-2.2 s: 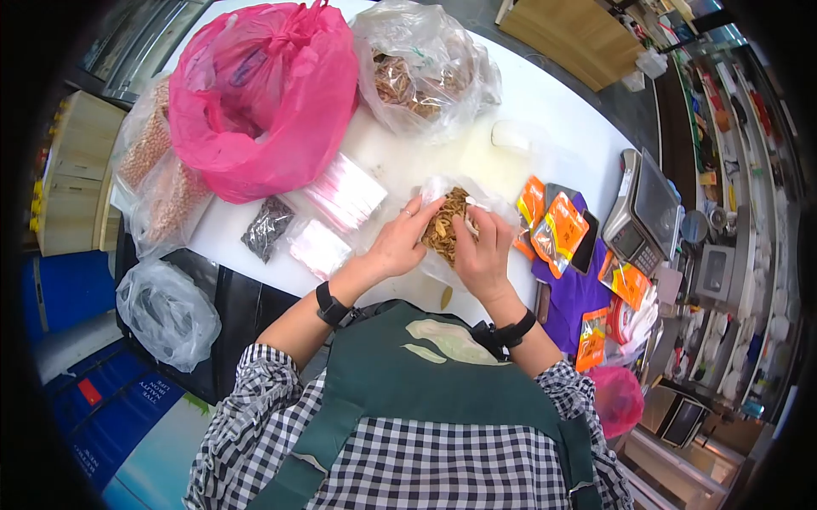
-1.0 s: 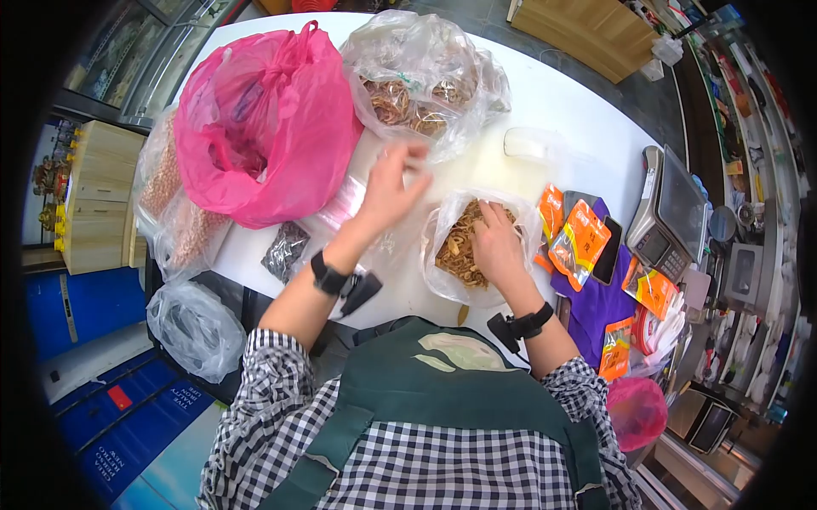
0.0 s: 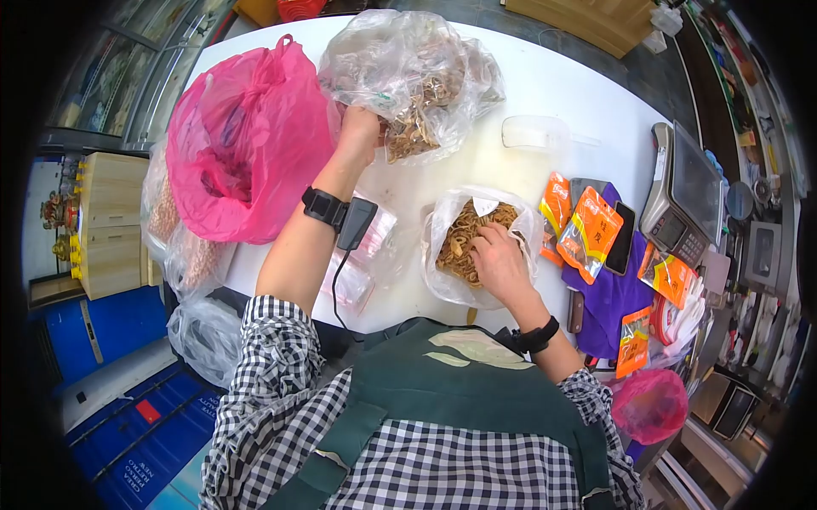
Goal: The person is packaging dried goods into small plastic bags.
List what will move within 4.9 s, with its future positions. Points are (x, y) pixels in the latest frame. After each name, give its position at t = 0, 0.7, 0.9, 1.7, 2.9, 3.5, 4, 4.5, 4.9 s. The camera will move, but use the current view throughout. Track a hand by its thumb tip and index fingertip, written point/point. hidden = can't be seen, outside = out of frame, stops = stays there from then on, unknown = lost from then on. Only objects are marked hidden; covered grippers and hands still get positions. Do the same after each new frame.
left hand: (381, 97)/(389, 95) (229, 60)/(278, 23) (236, 87)/(282, 51) (381, 298)/(375, 283) (357, 291)/(351, 290) (356, 290)/(355, 287) (354, 288)/(353, 287) (343, 289)/(341, 287) (341, 285)/(337, 282)
right hand: (476, 254)/(475, 244) (483, 257)/(481, 246) (483, 260)/(483, 250) (471, 277)/(468, 265) (373, 294)/(355, 279) (364, 282)/(360, 278) (366, 276)/(362, 273) (362, 277)/(361, 274) (380, 272)/(378, 267)

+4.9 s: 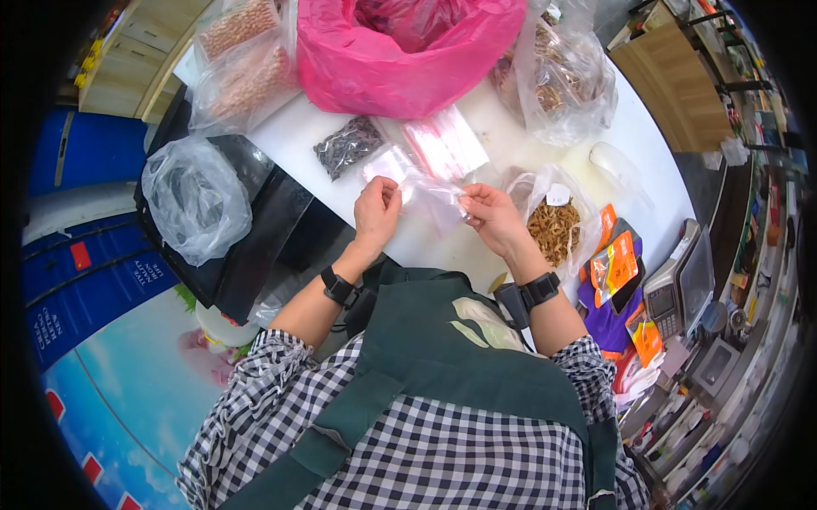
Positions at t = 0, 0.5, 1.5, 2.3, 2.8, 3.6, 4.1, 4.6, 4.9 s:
small clear zip bag with red seal line: (434, 201) (478, 243) (483, 246) (484, 253) (501, 256) (505, 264) (509, 268) (507, 263) (504, 262)
left hand: (397, 193)/(393, 188) (460, 227)/(464, 159) (457, 225)/(455, 201) (493, 238)/(484, 241) (519, 245)/(513, 244) (519, 232)/(513, 242) (524, 246)/(522, 252) (525, 241)/(518, 255) (522, 229)/(518, 234)
right hand: (462, 200)/(461, 194) (517, 231)/(513, 226) (496, 240)/(495, 244) (503, 237)/(503, 244) (521, 232)/(523, 236) (514, 248)/(514, 255) (526, 244)/(526, 252) (518, 247)/(521, 253) (527, 239)/(528, 242)

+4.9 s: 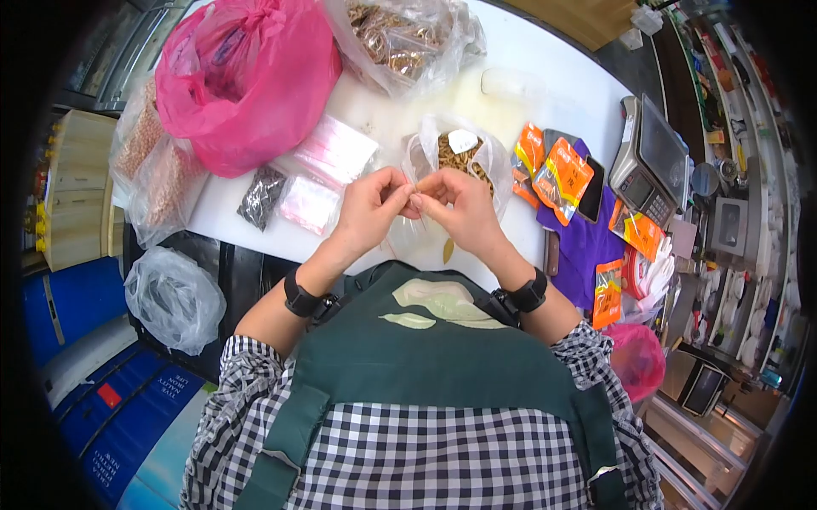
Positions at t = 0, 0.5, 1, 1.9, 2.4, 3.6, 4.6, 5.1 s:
small clear zip bag with red seal line: (408, 222) (413, 217) (438, 178) (453, 180) (460, 181) (463, 169) (465, 173) (454, 154)
white plastic bag of loose dried herbs: (458, 161) (458, 161) (458, 161) (453, 183) (461, 180) (475, 183) stops
left hand: (410, 183)/(411, 190) (413, 179)/(406, 187) (405, 168)/(420, 150) (401, 201)/(399, 201) (443, 177)/(461, 165) (455, 178)/(474, 160) (460, 182)/(471, 154) (439, 164)/(460, 132)
right hand: (417, 189)/(423, 191) (425, 183)/(432, 184) (446, 174)/(457, 176) (482, 205)/(485, 177) (452, 216)/(459, 170) (484, 184)/(483, 168) (480, 185)/(480, 164) (468, 208)/(475, 170)

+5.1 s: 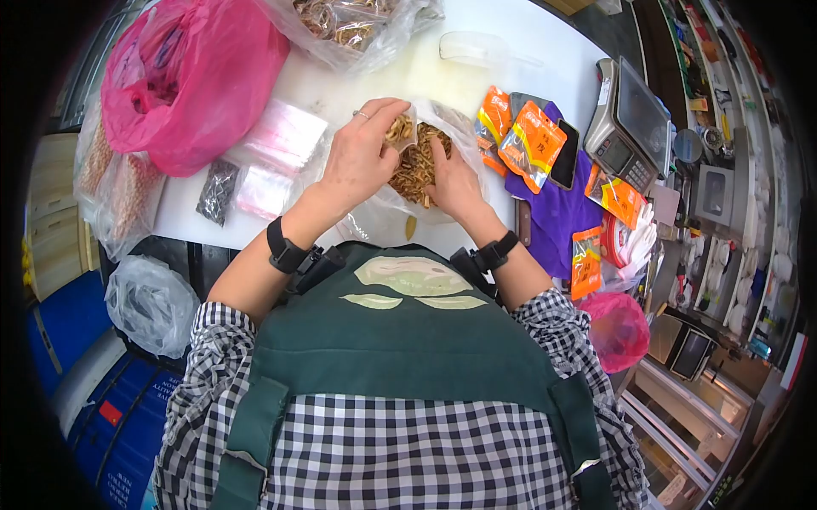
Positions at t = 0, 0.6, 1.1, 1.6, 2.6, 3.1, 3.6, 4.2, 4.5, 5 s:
small clear zip bag with red seal line: (401, 133) (405, 142) (402, 139) (417, 149) (420, 149) (407, 149) (397, 129) (398, 135) (397, 131) (406, 140)
left hand: (386, 145)/(406, 108) (386, 153)/(413, 120) (387, 146)/(408, 115) (404, 162)/(421, 140) (407, 161)/(428, 125) (407, 155)/(420, 128) (384, 135)/(400, 104) (384, 143)/(401, 111) (380, 136)/(398, 103) (390, 145)/(411, 116)
right hand: (428, 186)/(434, 145) (428, 188)/(426, 132) (432, 170)/(424, 147) (440, 178)/(436, 158) (429, 157)/(427, 137) (423, 149)/(414, 130) (432, 163)/(428, 148) (426, 194)/(413, 161) (432, 186)/(424, 165) (436, 170)/(437, 152)

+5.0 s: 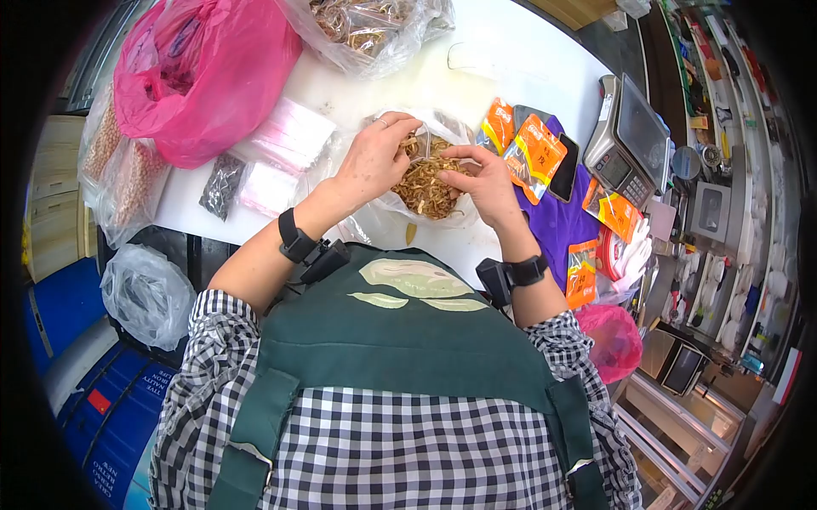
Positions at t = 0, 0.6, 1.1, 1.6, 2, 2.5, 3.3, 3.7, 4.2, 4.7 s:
small clear zip bag with red seal line: (414, 145) (416, 146) (407, 140) (423, 150) (425, 141) (431, 142) (420, 144) (404, 158) (395, 148) (406, 160)
left hand: (397, 150)/(420, 122) (403, 155)/(421, 123) (392, 149)/(409, 121) (406, 137)/(396, 88) (426, 177)/(431, 139) (417, 182)/(431, 130) (406, 115)/(406, 91) (388, 141)/(386, 131) (373, 129)/(371, 123) (387, 140)/(389, 142)
right hand: (441, 177)/(442, 159) (423, 141)/(420, 134) (436, 156)/(432, 144) (445, 146)/(446, 137) (464, 126)/(466, 127) (482, 116)/(478, 114) (458, 138)/(457, 134) (433, 170)/(436, 163) (416, 191)/(415, 162) (433, 181)/(430, 167)

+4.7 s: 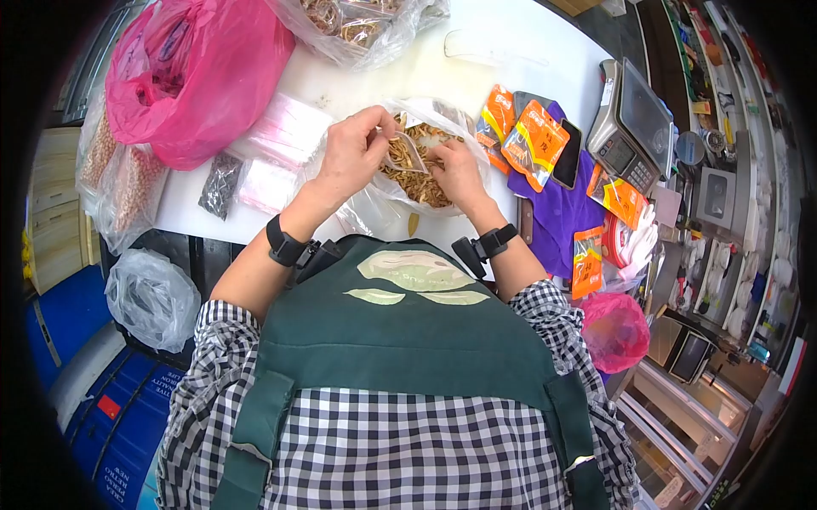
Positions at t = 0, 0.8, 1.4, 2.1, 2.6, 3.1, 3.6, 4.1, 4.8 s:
small clear zip bag with red seal line: (403, 150) (405, 152) (401, 152) (525, 102) (646, 119) (645, 115) (645, 115) (646, 113) (470, 176)
left hand: (384, 131)/(386, 133) (387, 141)/(408, 128) (394, 142)/(404, 127) (374, 123)/(376, 118) (356, 146)/(357, 144) (376, 149)/(378, 146) (374, 141)/(375, 139) (372, 142)/(372, 138) (462, 173)/(469, 126)
right hand: (434, 170)/(430, 157) (421, 153)/(421, 140) (409, 156)/(414, 146) (562, 111)/(561, 116) (643, 131)/(644, 133) (578, 143)/(573, 144) (607, 145)/(601, 147) (636, 127)/(632, 129) (492, 153)/(496, 161)

